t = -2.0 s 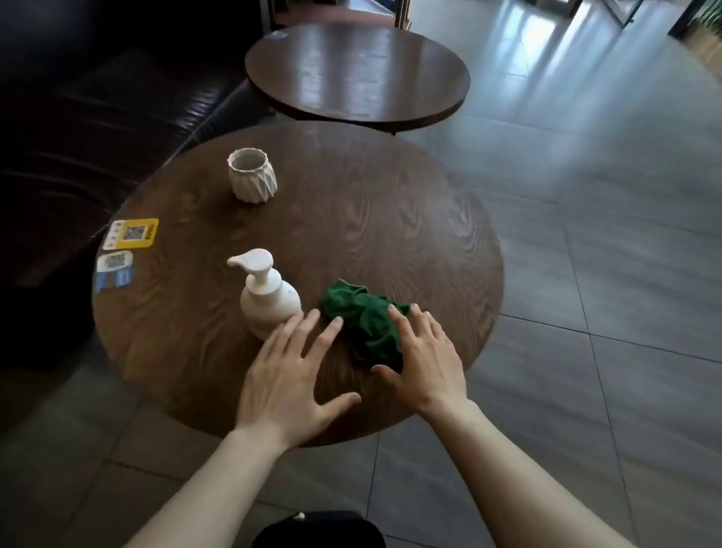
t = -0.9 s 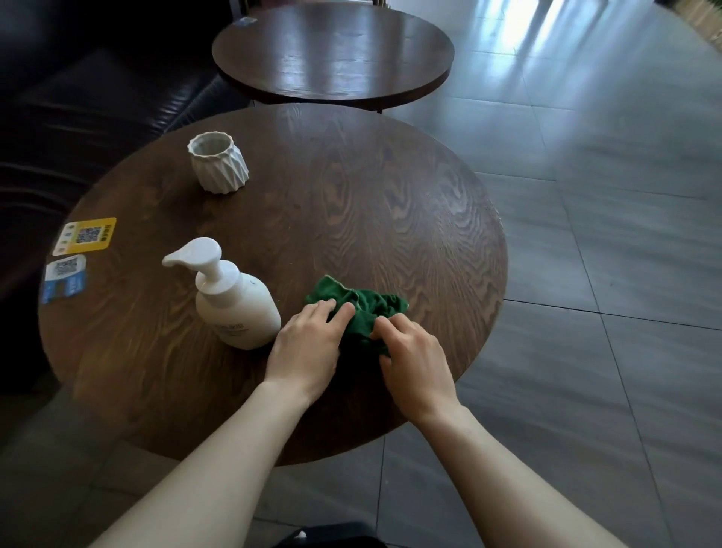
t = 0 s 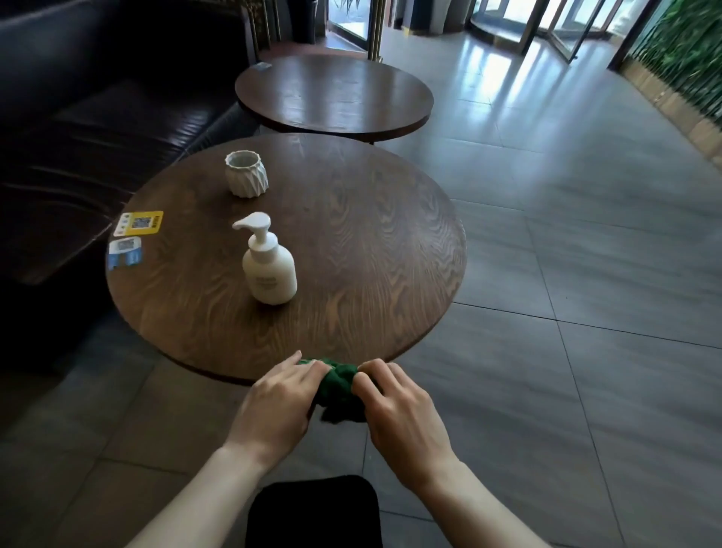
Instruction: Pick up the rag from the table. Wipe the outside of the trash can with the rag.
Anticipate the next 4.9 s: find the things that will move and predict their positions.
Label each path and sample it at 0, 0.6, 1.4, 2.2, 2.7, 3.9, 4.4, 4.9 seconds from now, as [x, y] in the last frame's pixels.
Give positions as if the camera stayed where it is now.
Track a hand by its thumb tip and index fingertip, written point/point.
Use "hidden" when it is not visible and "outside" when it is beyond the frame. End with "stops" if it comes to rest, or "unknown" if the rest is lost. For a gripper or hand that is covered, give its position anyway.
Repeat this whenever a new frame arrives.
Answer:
green cloth rag: [338, 390] outside outside outside outside outside outside outside
black plastic trash can: [314, 516] [314, 516] [314, 516] [314, 516] [309, 507] outside outside outside
left hand: [300, 416]/[321, 379] outside outside outside outside outside outside outside
right hand: [373, 410]/[359, 393] outside outside outside outside outside outside outside

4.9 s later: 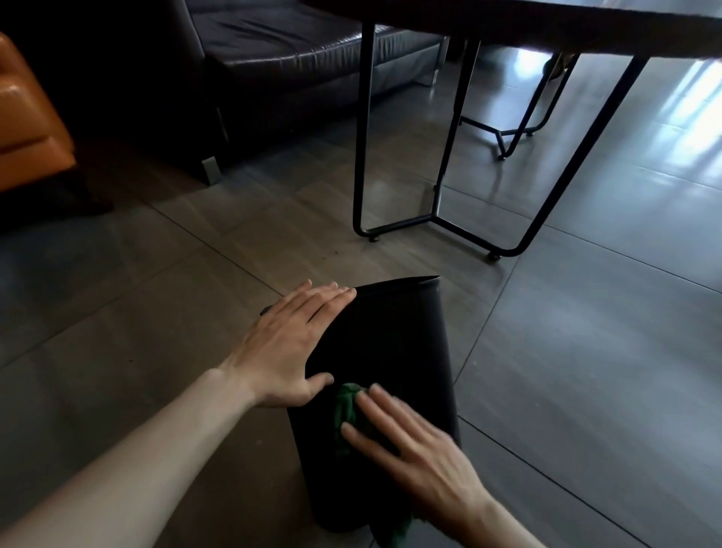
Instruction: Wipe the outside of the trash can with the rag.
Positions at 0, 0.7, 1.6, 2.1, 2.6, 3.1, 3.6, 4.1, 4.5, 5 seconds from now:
green cloth rag: [354, 418] [407, 356] [405, 423] [384, 315] [400, 310] [401, 328] [409, 351] [396, 383] [427, 377] [511, 304]
black plastic trash can: [367, 398] [368, 407] [373, 402] [372, 407] [372, 406] [374, 410] [371, 407] [372, 406] [374, 407] [393, 408]
left hand: [338, 379]/[352, 287] [344, 387]/[359, 294] [342, 384]/[358, 291] [342, 385]/[362, 297] [350, 411]/[360, 296] [350, 420]/[357, 298] [350, 426]/[358, 301] [351, 426]/[358, 302] [352, 430]/[363, 307] [355, 455]/[378, 324]
right hand: [378, 451]/[351, 419] [421, 385]/[408, 343] [375, 452]/[354, 423] [391, 355]/[382, 316] [410, 348]/[402, 306] [416, 367]/[404, 325] [428, 390]/[412, 348] [406, 424]/[393, 388] [457, 404]/[432, 370] [509, 287]/[503, 249]

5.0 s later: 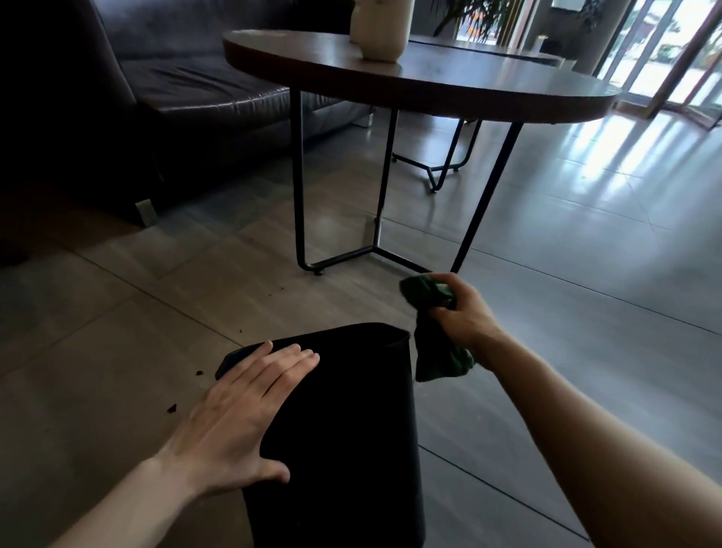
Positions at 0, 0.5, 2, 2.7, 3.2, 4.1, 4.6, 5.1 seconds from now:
green cloth rag: [435, 328] [414, 340] [403, 402] [365, 412] [353, 412] [394, 414] [418, 383] [382, 337]
black plastic trash can: [333, 441] [332, 438] [338, 452] [311, 468] [310, 459] [388, 392] [366, 394] [346, 388]
left hand: [295, 494]/[313, 359] [318, 447]/[318, 354] [300, 432]/[293, 343] [317, 425]/[330, 394] [328, 437]/[346, 377] [345, 397]/[359, 384] [331, 396]/[323, 323] [348, 386]/[287, 285]
right hand: [432, 312]/[424, 279] [406, 349]/[400, 310] [380, 421]/[383, 385] [346, 420]/[352, 390] [355, 423]/[352, 394] [374, 425]/[372, 394] [326, 353]/[323, 340] [296, 306]/[304, 314]

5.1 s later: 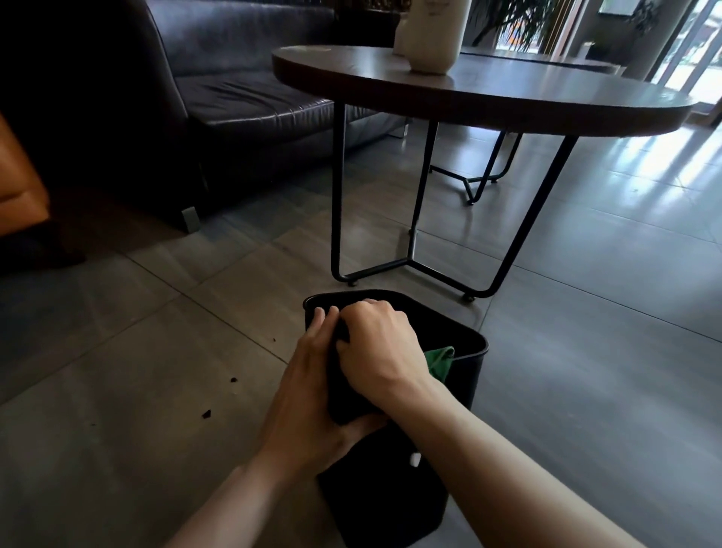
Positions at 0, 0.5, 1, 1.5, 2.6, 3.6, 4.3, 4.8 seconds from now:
green cloth rag: [429, 364] [368, 316] [451, 274] [388, 307] [379, 320] [363, 423] [396, 348] [383, 423]
black plastic trash can: [389, 418] [385, 414] [373, 404] [368, 406] [352, 406] [359, 404] stops
left hand: [392, 417]/[331, 304] [399, 392]/[351, 296] [376, 388]/[351, 296] [346, 360]/[352, 304] [327, 348]/[346, 298] [333, 358]/[356, 310] [333, 362]/[355, 316] [334, 368]/[358, 320]
right hand: [339, 326]/[346, 335] [341, 287]/[339, 273] [461, 242]/[469, 214] [381, 382]/[374, 324] [388, 371]/[377, 329] [367, 454]/[351, 436] [407, 388]/[392, 356] [388, 451]/[386, 439]

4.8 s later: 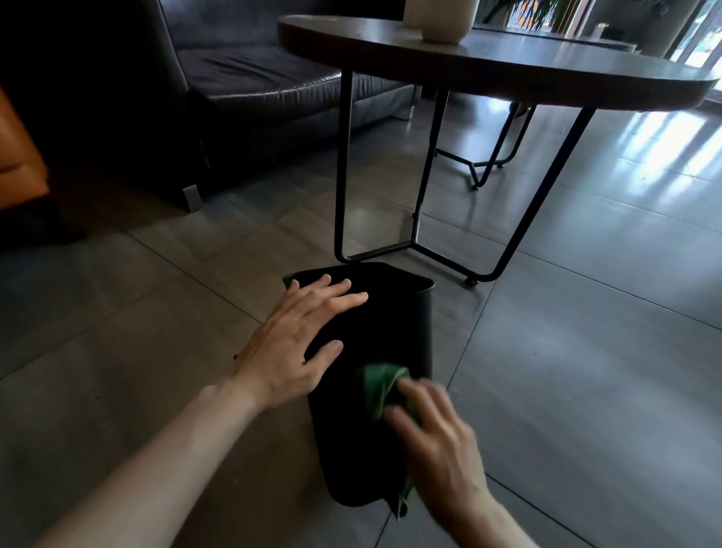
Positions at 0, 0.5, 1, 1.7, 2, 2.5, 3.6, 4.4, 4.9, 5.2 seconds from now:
green cloth rag: [386, 395] [369, 404] [369, 338] [486, 319] [460, 288] [395, 349] [385, 359] [356, 310] [431, 212] [381, 300]
black plastic trash can: [363, 381] [366, 376] [363, 378] [369, 380] [364, 382] [343, 383] [366, 376] [342, 371] [344, 369] [345, 366]
left hand: [339, 340]/[364, 292] [337, 338]/[363, 292] [326, 341]/[362, 290] [335, 342]/[365, 300] [320, 349]/[352, 312] [304, 363]/[317, 309] [345, 380]/[340, 308] [315, 377]/[306, 297] [312, 372]/[308, 297] [308, 359]/[305, 289]
right hand: [391, 423]/[389, 411] [361, 443]/[341, 413] [380, 378]/[364, 355] [511, 344]/[496, 303] [482, 303]/[457, 262] [419, 366]/[379, 339] [347, 325]/[343, 315] [342, 298]/[344, 282] [430, 207]/[438, 189] [378, 351]/[369, 320]

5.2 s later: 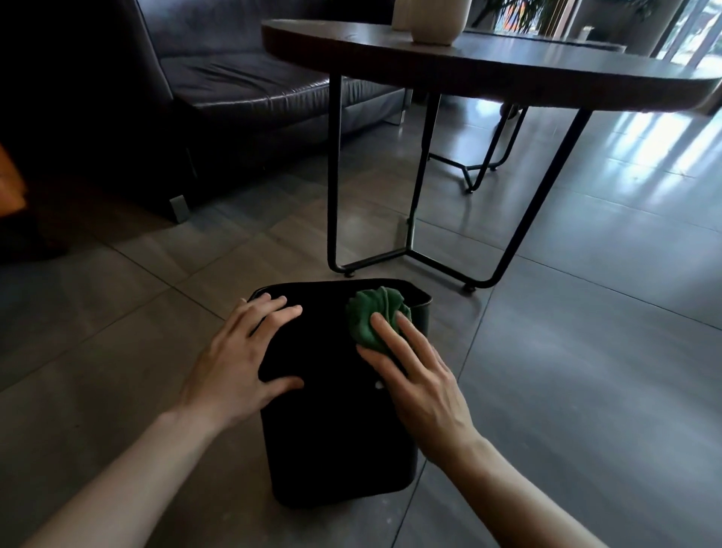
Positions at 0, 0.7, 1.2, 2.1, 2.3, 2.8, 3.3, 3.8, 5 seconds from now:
green cloth rag: [378, 319] [367, 344] [365, 334] [372, 412] [372, 391] [375, 436] [363, 394] [379, 318] [370, 345]
right hand: [376, 374]/[365, 342] [406, 380]/[362, 348] [382, 342]/[373, 319] [349, 459]/[348, 454] [370, 424]/[367, 422] [362, 479]/[357, 473] [353, 422]/[341, 401] [396, 330]/[390, 300] [361, 390]/[350, 359]

